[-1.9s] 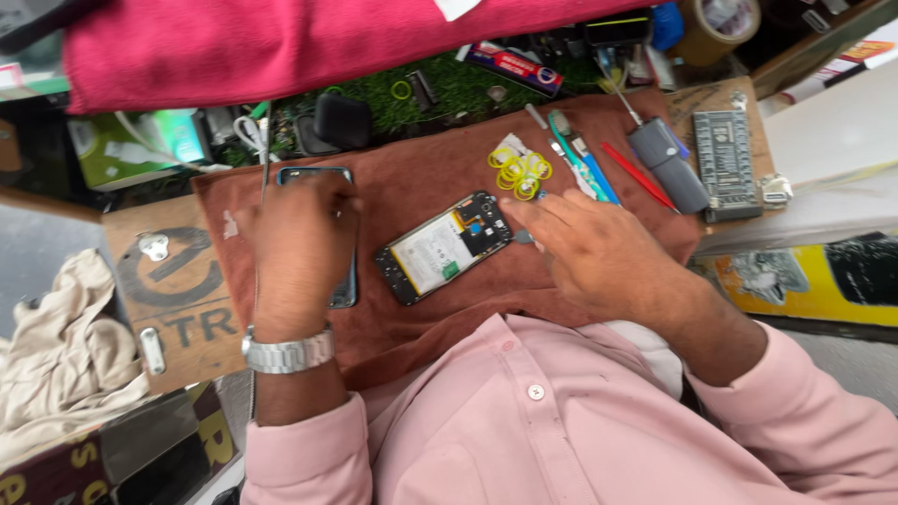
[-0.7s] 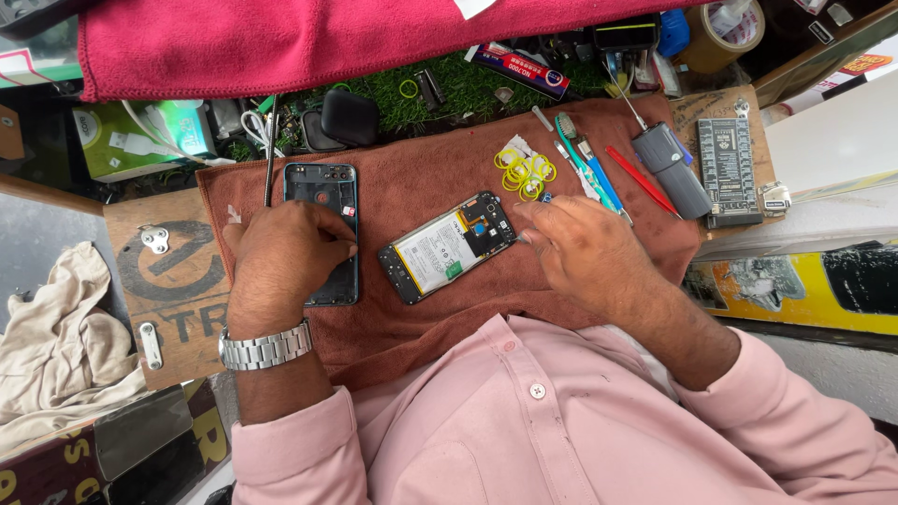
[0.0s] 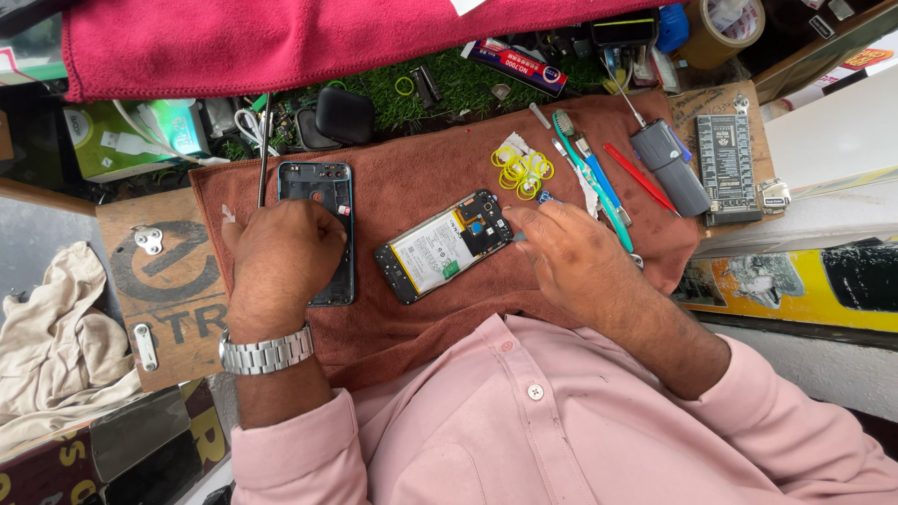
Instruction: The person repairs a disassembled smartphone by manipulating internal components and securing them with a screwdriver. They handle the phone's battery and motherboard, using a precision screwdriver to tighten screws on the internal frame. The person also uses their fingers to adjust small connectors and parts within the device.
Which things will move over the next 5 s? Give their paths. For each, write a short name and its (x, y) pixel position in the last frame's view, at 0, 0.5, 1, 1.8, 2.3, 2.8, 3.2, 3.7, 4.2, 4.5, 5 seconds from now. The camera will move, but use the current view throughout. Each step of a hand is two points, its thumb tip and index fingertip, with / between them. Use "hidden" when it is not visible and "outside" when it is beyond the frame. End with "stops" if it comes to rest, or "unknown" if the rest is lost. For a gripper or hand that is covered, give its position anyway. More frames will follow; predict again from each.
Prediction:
gray precision screwdriver: (526, 240) (547, 234) (551, 221) (535, 202) (528, 203) (519, 207) (517, 200) (513, 202) (510, 204) stops
left hand: (331, 234)/(332, 238) (477, 240)/(471, 234) (490, 243)/(486, 237) (482, 222)/(476, 215) (489, 241)/(495, 211) (489, 248)/(494, 207) (490, 247)/(496, 205) (308, 244)/(298, 236) (336, 254)/(334, 243) (332, 250)/(331, 238) (334, 234)/(326, 232)
right hand: (524, 249)/(510, 211) (528, 238)/(530, 212) (545, 220)/(548, 194) (540, 216)/(533, 184) (528, 216)/(519, 191) (531, 218)/(509, 200) (515, 210)/(505, 177) (516, 189)/(511, 179) (512, 202)/(503, 175) (508, 204)/(497, 178) (503, 209)/(497, 183)

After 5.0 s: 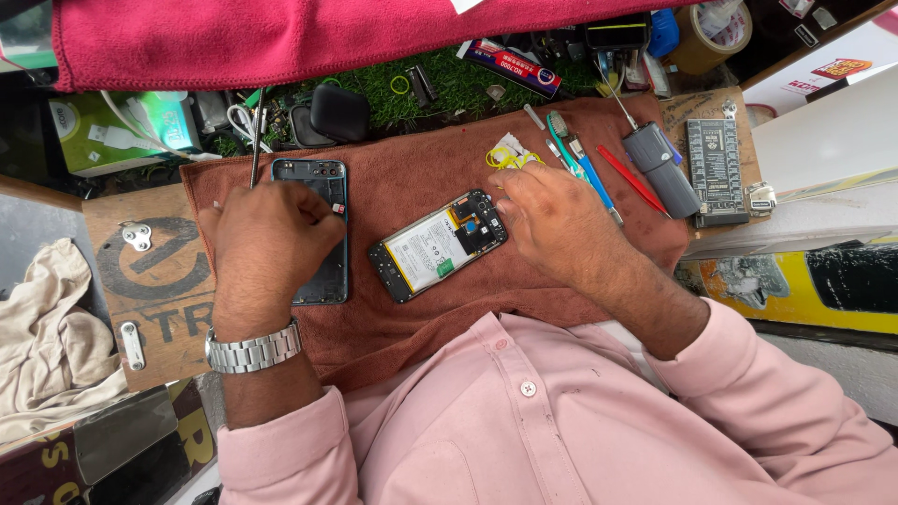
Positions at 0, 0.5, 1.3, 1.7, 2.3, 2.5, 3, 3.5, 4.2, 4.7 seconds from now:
gray precision screwdriver: (504, 205) (508, 206) (520, 218) (515, 210) (513, 202) (513, 201) (499, 202) stops
left hand: (332, 230)/(324, 228) (445, 231)/(452, 207) (464, 245)/(483, 214) (467, 240)/(485, 204) (480, 245)/(492, 191) (481, 244)/(492, 193) (322, 223)/(324, 201) (333, 259)/(327, 231) (341, 246)/(340, 216) (347, 238)/(345, 215)
right hand: (500, 208)/(495, 182) (505, 198)/(504, 180) (518, 212)/(513, 192) (515, 219)/(507, 192) (512, 211)/(505, 193) (514, 210)/(504, 194) (514, 201)/(485, 172) (496, 198)/(496, 180) (504, 203)/(484, 165) (494, 199)/(488, 176)

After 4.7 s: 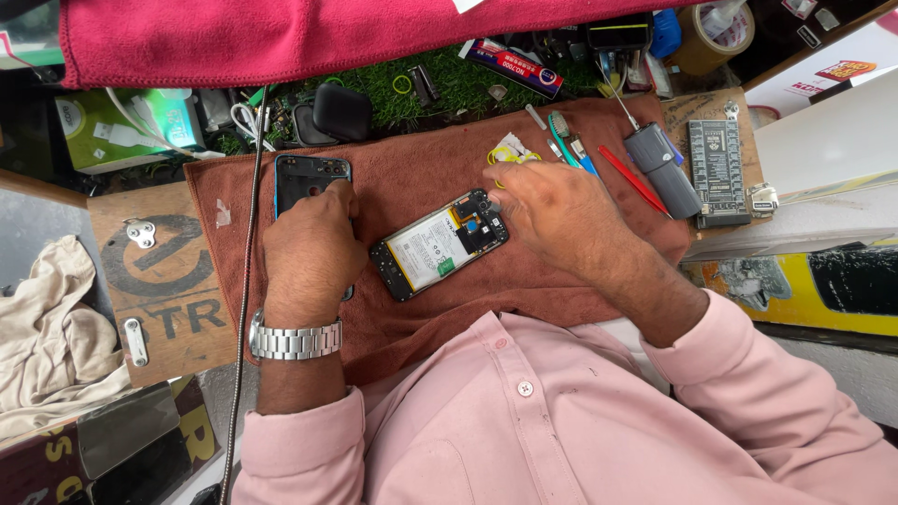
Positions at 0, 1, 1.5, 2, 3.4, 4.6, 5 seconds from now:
gray precision screwdriver: (497, 198) (516, 194) (526, 192) (511, 194) (496, 186) stops
left hand: (349, 236)/(348, 213) (471, 227)/(474, 203) (472, 219)/(476, 194) (471, 218)/(473, 199) (473, 232)/(469, 183) (470, 283)/(436, 208) (452, 281)/(434, 207)
right hand: (495, 198)/(489, 175) (494, 208)/(485, 180) (521, 188)/(520, 158) (521, 205)/(505, 171) (491, 192)/(486, 164) (490, 182)/(474, 127) (490, 186)/(469, 142)

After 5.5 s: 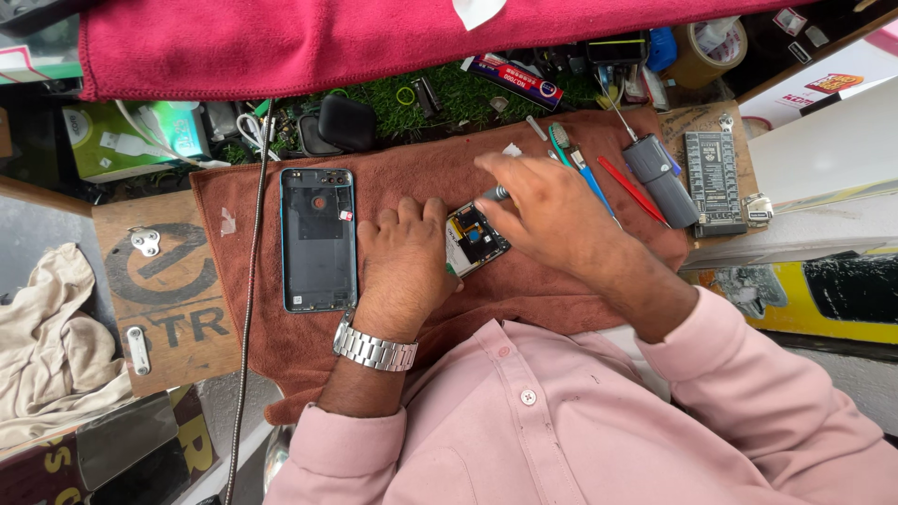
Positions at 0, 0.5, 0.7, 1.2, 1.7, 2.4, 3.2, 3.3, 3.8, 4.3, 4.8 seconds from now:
opened smartphone with exposed battery: (450, 248) (453, 250) (454, 250) (411, 195) (448, 250) (461, 257) (474, 256) (475, 258) (475, 261) (472, 265) (466, 265)
gray precision screwdriver: (494, 195) (550, 200) (589, 201) (622, 203) (532, 258) (523, 244) (547, 246) (550, 239) (542, 228) (556, 230) (555, 222)
left hand: (448, 285)/(436, 219) (454, 289)/(439, 214) (463, 276)/(452, 222) (360, 187)/(403, 140) (371, 179)/(500, 179) (408, 178)/(517, 199) (448, 187)/(519, 195) (436, 181)/(524, 195) (449, 182)/(537, 208) (465, 200)/(499, 245) (419, 179)/(520, 172)
right hand: (484, 207)/(484, 164) (553, 210)/(556, 191) (593, 209)/(596, 193) (648, 211)/(643, 191) (531, 278)/(549, 246) (519, 265)/(534, 233) (550, 256)/(541, 232) (551, 256)/(554, 222) (540, 244)/(550, 223) (580, 228)/(555, 224) (558, 238)/(575, 211)

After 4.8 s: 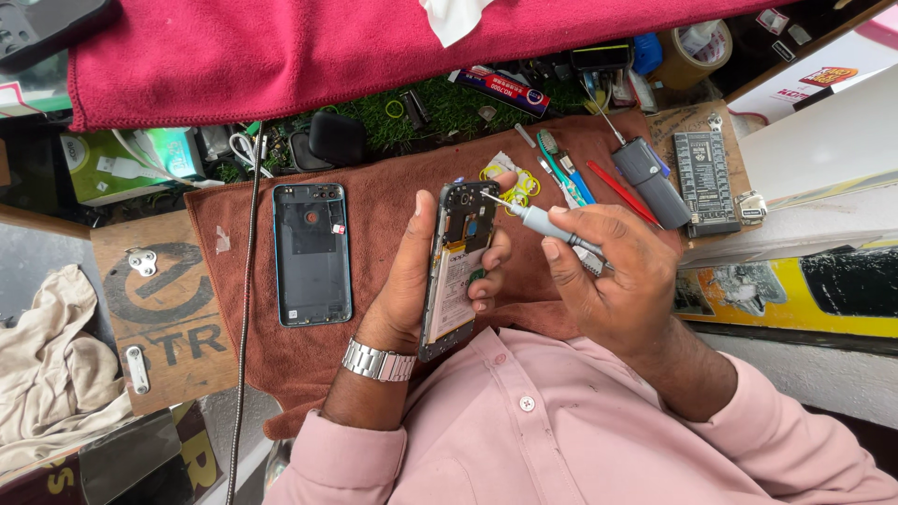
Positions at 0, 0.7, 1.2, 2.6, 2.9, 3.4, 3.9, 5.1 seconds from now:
left hand: (409, 187)/(509, 177) (427, 192)/(518, 191) (418, 193)/(524, 197) (423, 188)/(521, 190) (427, 190)/(529, 199) (445, 199)/(526, 207) (441, 200)/(515, 195) (430, 189)/(524, 199)
right hand: (547, 240)/(562, 212) (549, 240)/(555, 220) (552, 242)/(556, 223) (540, 244)/(550, 214) (536, 243)/(548, 212) (549, 247)/(545, 235) (553, 239)/(557, 202) (542, 245)/(545, 215)

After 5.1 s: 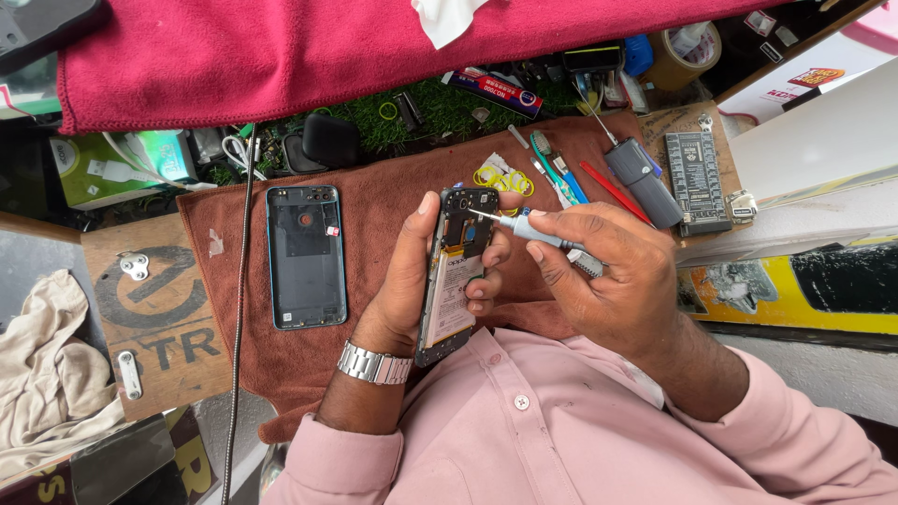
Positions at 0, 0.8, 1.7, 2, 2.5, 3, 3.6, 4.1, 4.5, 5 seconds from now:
opened smartphone with exposed battery: (455, 276) (456, 272) (446, 274) (456, 277) (460, 279) (454, 277) (453, 283) (447, 273) (438, 268) (438, 274)
gray precision screwdriver: (532, 231) (540, 227) (532, 224) (538, 222) (568, 218) (554, 222) (545, 224) (548, 213) (539, 216) (536, 220)
left hand: (424, 190)/(519, 200) (446, 200)/(500, 197) (410, 188)/(505, 199) (433, 195)/(510, 204) (407, 194)/(515, 202) (400, 190)/(513, 197) (484, 270)/(510, 206) (449, 237)/(494, 183) (403, 219)/(491, 189) (407, 226)/(491, 204)
right hand: (536, 245)/(539, 216) (532, 241)/(532, 213) (550, 240)/(525, 232) (539, 236)/(537, 227) (564, 233)/(574, 203) (552, 236)/(561, 205) (546, 235)/(552, 223) (543, 229)/(553, 198) (533, 232)/(546, 206) (530, 239)/(542, 209)

